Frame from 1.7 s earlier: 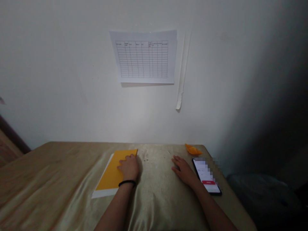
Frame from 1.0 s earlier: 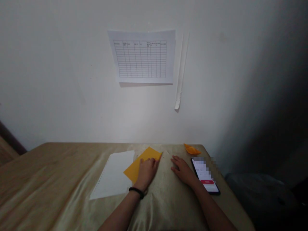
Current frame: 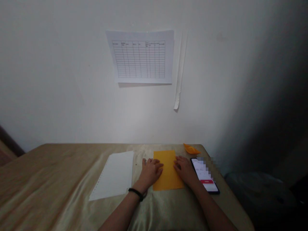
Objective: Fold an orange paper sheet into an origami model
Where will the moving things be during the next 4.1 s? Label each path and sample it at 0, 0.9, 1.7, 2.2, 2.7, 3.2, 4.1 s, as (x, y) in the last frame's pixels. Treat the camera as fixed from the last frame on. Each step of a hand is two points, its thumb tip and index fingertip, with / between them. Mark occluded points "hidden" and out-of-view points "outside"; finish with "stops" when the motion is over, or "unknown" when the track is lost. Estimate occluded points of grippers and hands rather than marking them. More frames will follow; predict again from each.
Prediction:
orange paper sheet: (168, 169) (168, 171) (169, 172) (169, 172) (168, 173) (169, 173) (167, 160)
left hand: (161, 169)/(163, 166) (162, 170)/(161, 160) (165, 167)/(165, 159) (166, 166)/(164, 157) (158, 169)/(160, 162) (163, 194)/(166, 173) (161, 171)/(162, 166)
right hand: (175, 165)/(173, 162) (176, 166)/(176, 159) (174, 167)/(171, 159) (173, 166)/(175, 156) (173, 168)/(171, 160) (175, 174)/(172, 167) (183, 170)/(175, 163)

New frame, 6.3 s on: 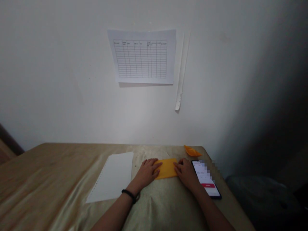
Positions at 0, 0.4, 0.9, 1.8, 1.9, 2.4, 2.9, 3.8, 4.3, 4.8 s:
left hand: (159, 171)/(162, 164) (158, 171)/(162, 163) (158, 171)/(161, 163) (158, 171)/(159, 164) (158, 171)/(159, 164) (158, 172)/(158, 164) (161, 175)/(158, 164) (163, 178)/(159, 166) (163, 178)/(159, 165) (167, 178)/(160, 164)
right hand: (176, 168)/(174, 164) (176, 168)/(174, 163) (173, 169)/(170, 162) (172, 170)/(168, 163) (171, 170)/(168, 163) (172, 170)/(168, 163) (171, 171)/(168, 163) (169, 176)/(169, 165) (182, 177)/(175, 163) (177, 174)/(173, 165)

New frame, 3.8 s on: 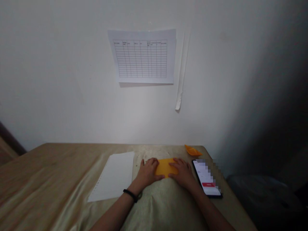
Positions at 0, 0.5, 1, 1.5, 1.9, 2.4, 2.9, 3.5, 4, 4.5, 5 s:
orange paper sheet: (166, 168) (167, 168) (168, 168) (167, 168) (166, 169) (166, 168) (168, 172) (168, 178) stops
left hand: (164, 177)/(160, 165) (164, 178)/(160, 165) (168, 177)/(161, 164) (160, 180)/(159, 164) (155, 181)/(158, 162) (163, 178)/(161, 166) (164, 172)/(164, 173) (164, 176)/(166, 173) (162, 175)/(166, 171) (172, 186)/(172, 172) (172, 185)/(172, 171)
right hand: (170, 175)/(170, 164) (183, 176)/(176, 162) (178, 174)/(174, 164) (172, 174)/(174, 163) (173, 174)/(175, 163) (172, 174)/(170, 175) (178, 167)/(176, 168) (177, 170)/(172, 167) (177, 172)/(174, 169) (178, 173)/(177, 173) (178, 170)/(177, 170)

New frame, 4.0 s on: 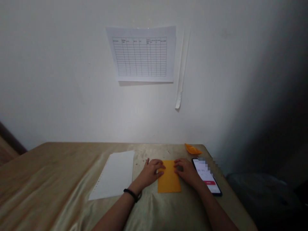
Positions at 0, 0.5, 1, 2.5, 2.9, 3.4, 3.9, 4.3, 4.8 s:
orange paper sheet: (168, 176) (169, 176) (169, 176) (165, 168) (164, 168) (165, 168) (161, 166) stops
left hand: (162, 173)/(166, 169) (171, 185)/(172, 170) (172, 184)/(172, 170) (165, 174)/(167, 163) (165, 173)/(167, 163) (165, 173)/(167, 163) (162, 170)/(163, 161) stops
right hand: (177, 171)/(174, 167) (178, 171)/(177, 171) (178, 169)/(177, 168) (174, 171)/(174, 171) (173, 163)/(172, 163) (173, 162)/(170, 157) (173, 172)/(173, 169) (172, 167)/(172, 166) (173, 170)/(174, 167)

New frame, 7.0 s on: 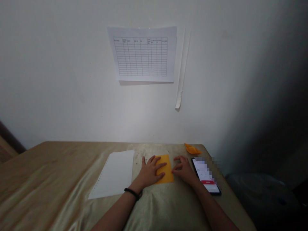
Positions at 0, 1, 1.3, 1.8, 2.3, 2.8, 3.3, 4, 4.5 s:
right hand: (174, 171)/(174, 169) (173, 161)/(171, 160) (173, 160)/(172, 159) (175, 162)/(172, 155) (169, 186)/(166, 168) (171, 186)/(168, 170) (171, 173)/(170, 173) (173, 167)/(171, 160) (172, 169)/(172, 169)

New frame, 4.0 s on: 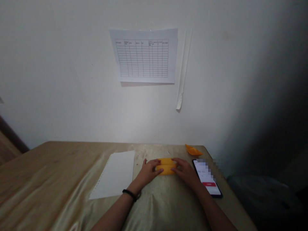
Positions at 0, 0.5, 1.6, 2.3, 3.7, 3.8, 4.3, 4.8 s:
right hand: (174, 168)/(172, 161) (173, 170)/(172, 170) (174, 167)/(173, 163) (177, 166)/(177, 164) (174, 166)/(170, 163) stops

